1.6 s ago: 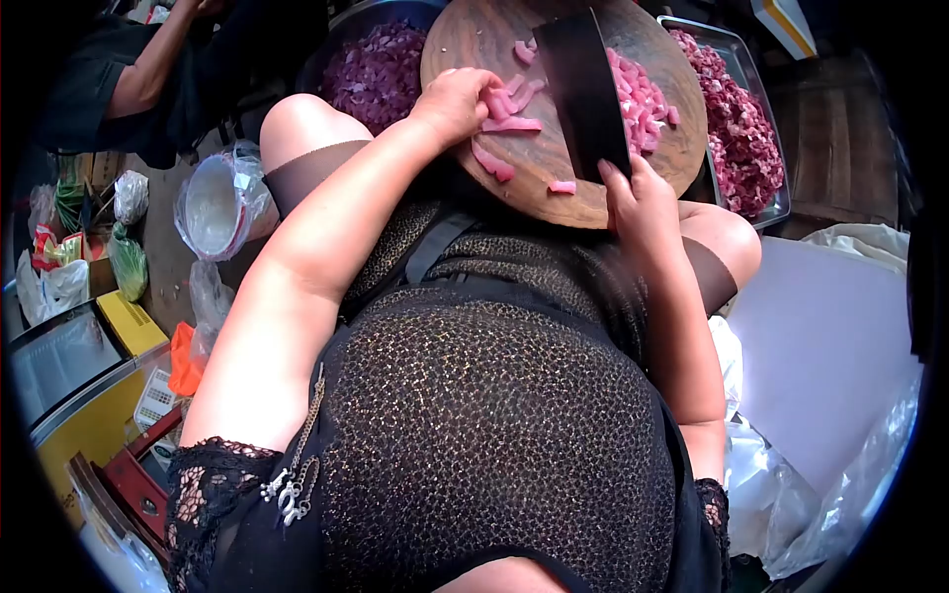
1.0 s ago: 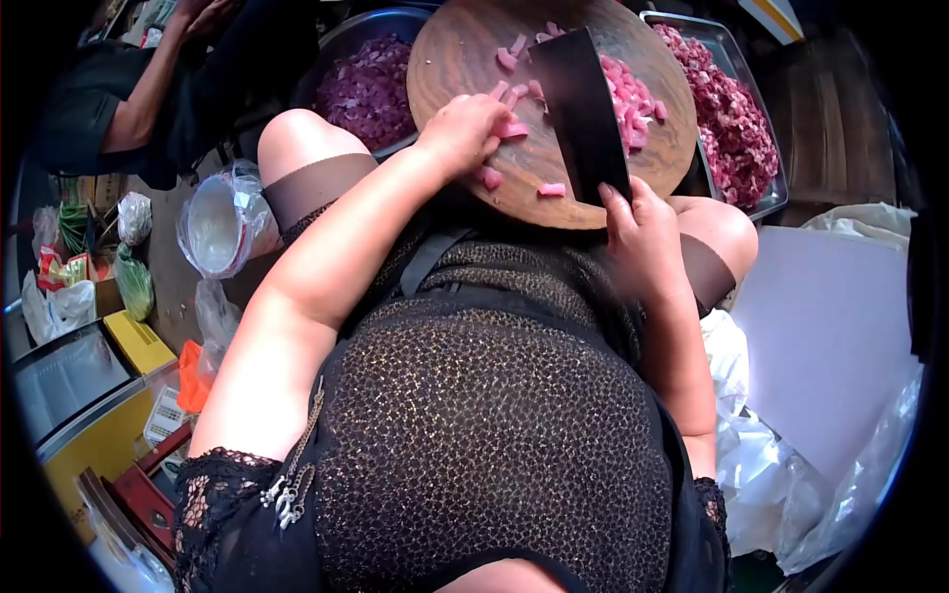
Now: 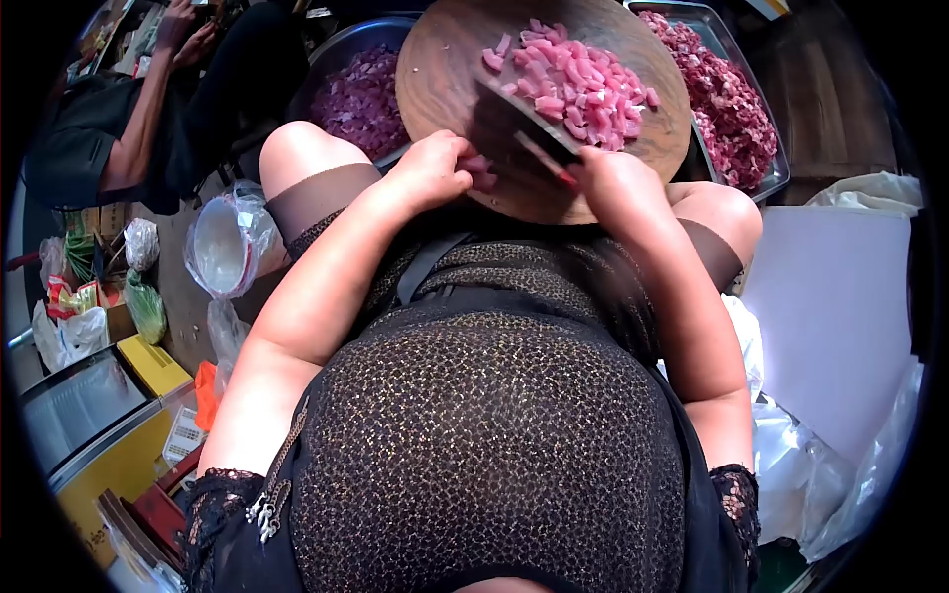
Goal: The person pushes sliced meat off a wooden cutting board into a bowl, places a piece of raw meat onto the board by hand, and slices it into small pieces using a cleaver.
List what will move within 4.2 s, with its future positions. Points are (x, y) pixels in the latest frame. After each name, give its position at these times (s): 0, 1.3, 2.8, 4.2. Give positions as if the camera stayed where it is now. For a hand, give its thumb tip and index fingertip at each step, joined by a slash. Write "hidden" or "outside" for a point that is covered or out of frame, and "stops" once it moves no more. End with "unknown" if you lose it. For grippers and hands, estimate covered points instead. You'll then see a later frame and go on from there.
steel cleaver: (526, 130) (686, 105) outside (637, 20)
left hand: (465, 181)/(475, 162) (526, 80)/(523, 39) (253, 3)/(259, 3) (540, 22)/(544, 13)
right hand: (579, 171)/(584, 170) (685, 142)/(682, 155) (396, 10)/outside (653, 62)/(647, 64)

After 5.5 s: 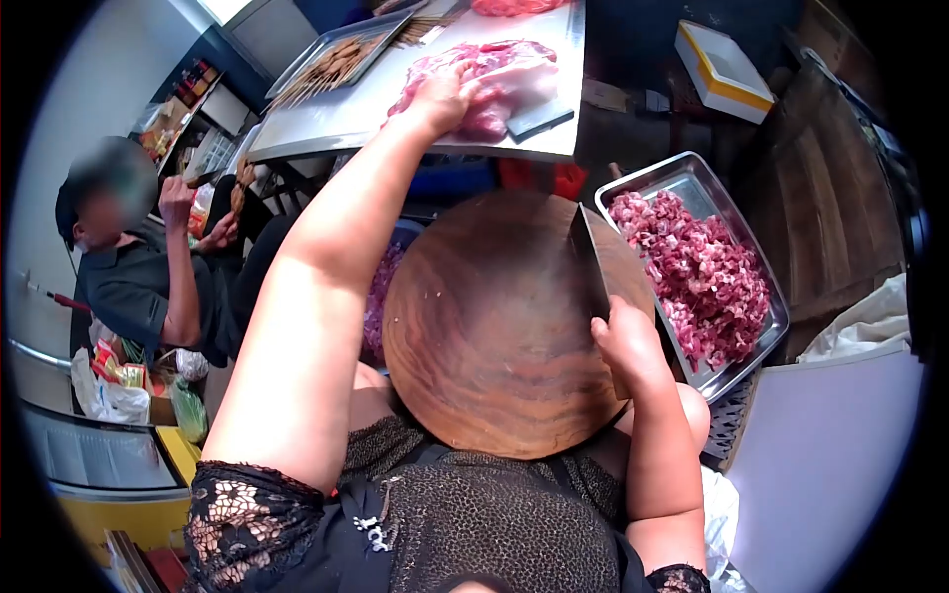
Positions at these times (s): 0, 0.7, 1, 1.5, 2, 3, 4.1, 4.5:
steel cleaver: (590, 264) (593, 266) (596, 274) (594, 285) (594, 284) (581, 288) stops
slab of raw meat: (477, 92) (475, 64) (503, 336) (520, 351) (475, 339) (482, 338) (510, 351) (505, 310)
left hand: (479, 90)/(471, 74) (465, 33)/(482, 22) (463, 335)/(446, 346) (523, 376)/(521, 337) (460, 329)/(467, 307) (477, 349)/(484, 335) (526, 334)/(511, 320) (451, 295)/(475, 277)
right hand: (597, 320)/(611, 312) (604, 317)/(613, 309) (609, 328)/(617, 319) (603, 336)/(612, 328) (605, 332)/(614, 324) (601, 339)/(607, 329) stops

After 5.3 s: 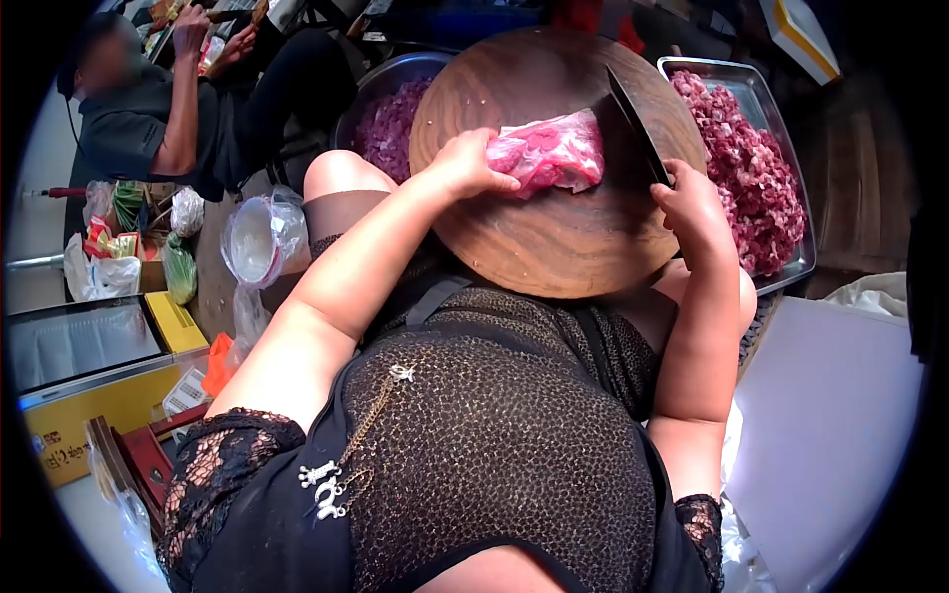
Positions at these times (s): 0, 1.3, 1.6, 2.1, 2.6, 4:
steel cleaver: (635, 127) (636, 127) (637, 128) (633, 125) (596, 122) (562, 63)
slab of raw meat: (546, 154) (535, 166) (520, 161) (527, 160) (540, 164) (524, 162)
left hand: (513, 185)/(493, 137) (481, 171)/(472, 163) (432, 140)/(436, 126) (501, 188)/(507, 165) (558, 171)/(563, 155) (540, 180)/(547, 148)
right hand: (659, 189)/(664, 164) (658, 188)/(665, 169) (661, 185)/(666, 169) (658, 183)/(664, 166) (630, 190)/(627, 179) (578, 103)/(588, 111)

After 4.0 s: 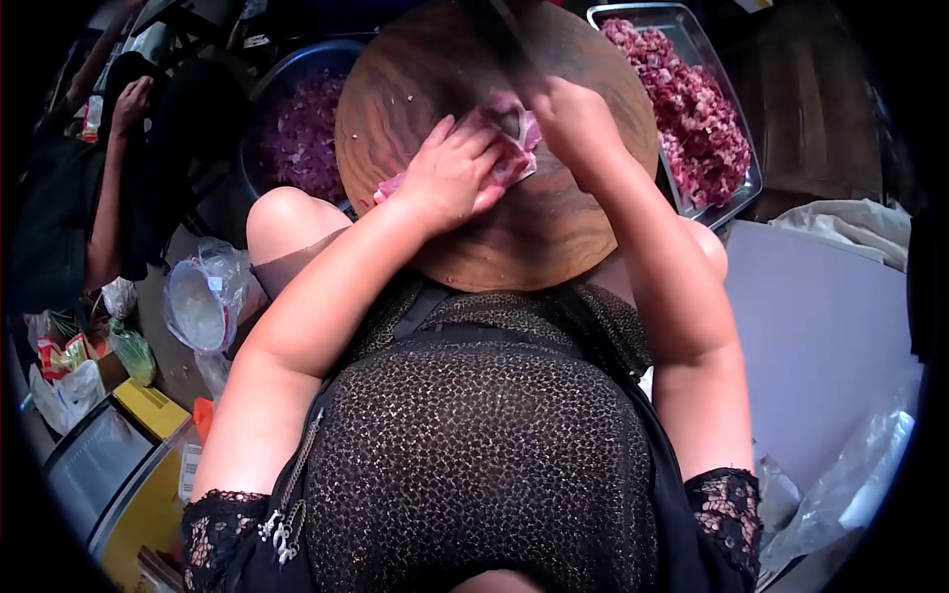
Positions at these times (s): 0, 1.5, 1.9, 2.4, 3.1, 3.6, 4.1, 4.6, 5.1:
steel cleaver: (504, 44) (511, 159) (429, 99) (543, 159) (538, 176) (489, 150) (491, 55) (474, 127) (509, 181)
slab of raw meat: (474, 160) (445, 166) (432, 172) (448, 168) (463, 163) (434, 171) (438, 173) (438, 176) (442, 169)
left hand: (500, 181)/(502, 145) (491, 187)/(524, 168) (485, 185)/(501, 161) (485, 192)/(499, 166) (489, 186)/(498, 156) (496, 176)/(502, 150) (480, 194)/(491, 165) (482, 195)/(500, 170) (481, 198)/(498, 172)
right hand: (531, 90)/(539, 94) (578, 222)/(578, 221) (499, 138)/(509, 145) (587, 217)/(598, 225) (571, 211)/(574, 207) (562, 214)/(562, 211) (512, 89)/(524, 96) (533, 186)/(539, 188) (567, 231)/(570, 225)

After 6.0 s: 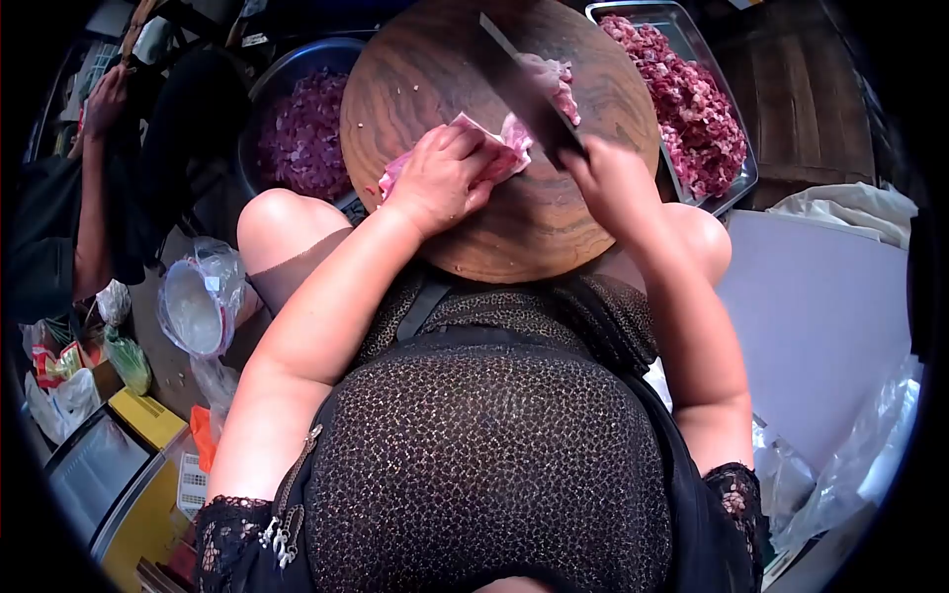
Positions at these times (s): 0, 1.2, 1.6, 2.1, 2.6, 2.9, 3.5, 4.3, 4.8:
steel cleaver: (523, 89) (491, 159) (405, 91) (524, 167) (526, 80) (500, 178) (414, 82) (471, 83) (482, 177)
left hand: (485, 184)/(496, 153) (485, 185)/(496, 157) (479, 187)/(493, 163) (465, 201)/(474, 162) (468, 206)/(481, 174) (471, 202)/(492, 170) (470, 204)/(487, 175) (466, 219)/(489, 175) (466, 204)/(481, 172)
right hand: (565, 153)/(575, 156) (564, 223)/(564, 220) (481, 137)/(478, 134) (568, 220)/(577, 218) (562, 146)/(570, 144) (565, 238)/(568, 225) (474, 126)/(490, 127) (520, 127)/(526, 129) (559, 243)/(561, 242)

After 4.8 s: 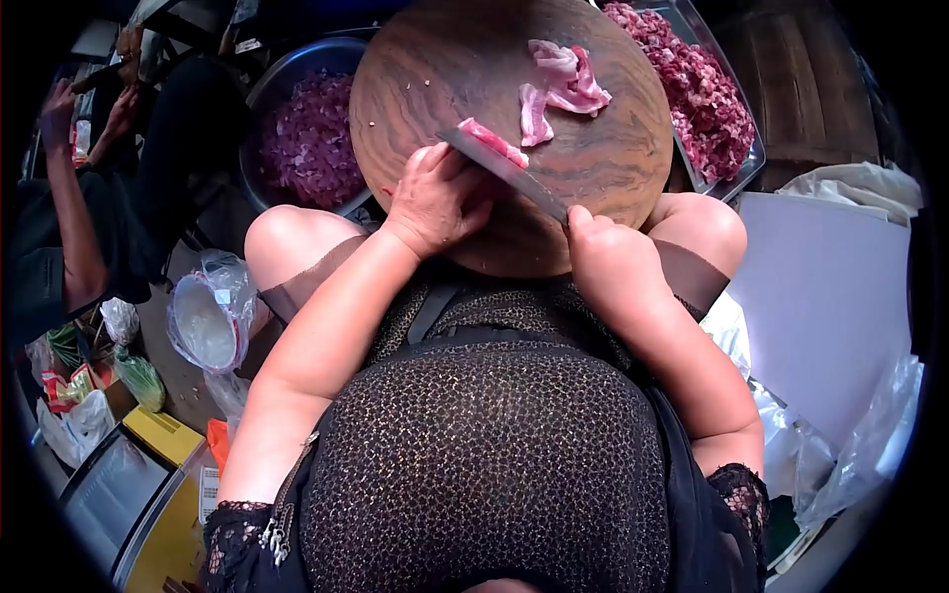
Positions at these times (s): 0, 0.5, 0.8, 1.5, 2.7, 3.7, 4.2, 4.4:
steel cleaver: (504, 172) (405, 107) (517, 58) (518, 103) (513, 81) (510, 190) (433, 138) (396, 107)
slab of raw meat: (466, 169) (453, 179) (473, 165) (473, 165) (463, 172) (467, 177) (464, 172) (475, 193)
left hand: (487, 200)/(502, 166) (483, 197)/(495, 171) (481, 207)/(493, 174) (479, 204)/(496, 169) (473, 209)/(484, 176) (484, 209)/(494, 175) stops
right hand: (587, 236)/(588, 235) (482, 141)/(483, 140) (552, 110)/(561, 117) (571, 171)/(583, 165) (557, 144)/(572, 143) (583, 250)/(588, 247) (505, 174)/(517, 175) (463, 138)/(477, 138)

